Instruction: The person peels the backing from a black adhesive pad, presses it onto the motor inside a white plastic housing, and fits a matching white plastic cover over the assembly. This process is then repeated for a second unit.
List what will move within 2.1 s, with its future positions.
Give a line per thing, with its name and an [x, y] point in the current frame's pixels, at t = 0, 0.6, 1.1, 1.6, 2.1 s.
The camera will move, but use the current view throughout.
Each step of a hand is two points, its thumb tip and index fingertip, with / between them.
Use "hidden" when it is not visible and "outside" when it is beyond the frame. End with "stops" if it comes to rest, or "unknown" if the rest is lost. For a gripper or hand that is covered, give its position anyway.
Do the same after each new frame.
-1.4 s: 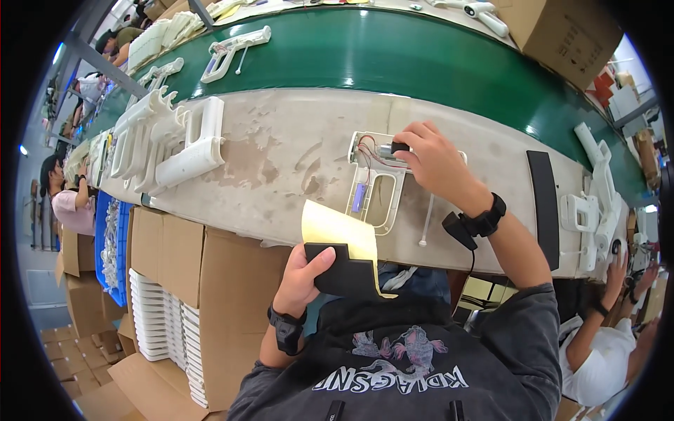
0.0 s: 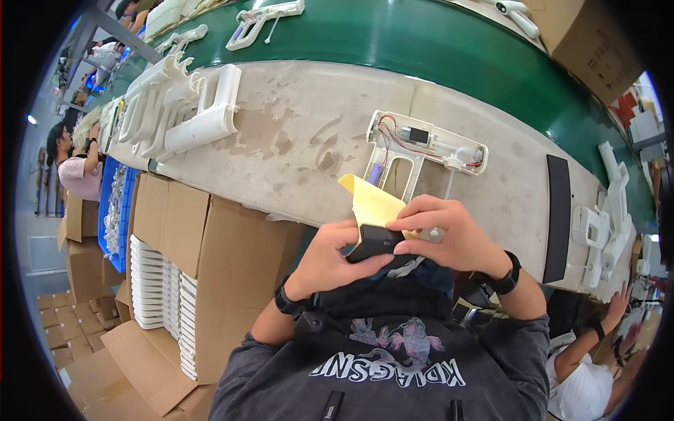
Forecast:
yellow backing sheet with black adhesive pads: [374, 221] [329, 248] [301, 153] [321, 132] [321, 132]
small black adhesive pad: [388, 235] [381, 180] [376, 175] stops
left hand: [386, 259]/[388, 238] [321, 276]/[327, 249] [286, 117]/[278, 101] [217, 175]/[212, 168] [177, 267]/[180, 261]
right hand: [399, 250]/[392, 228] [397, 184]/[380, 175] [417, 173]/[390, 154] [485, 213]/[474, 203] [461, 199]/[450, 193]

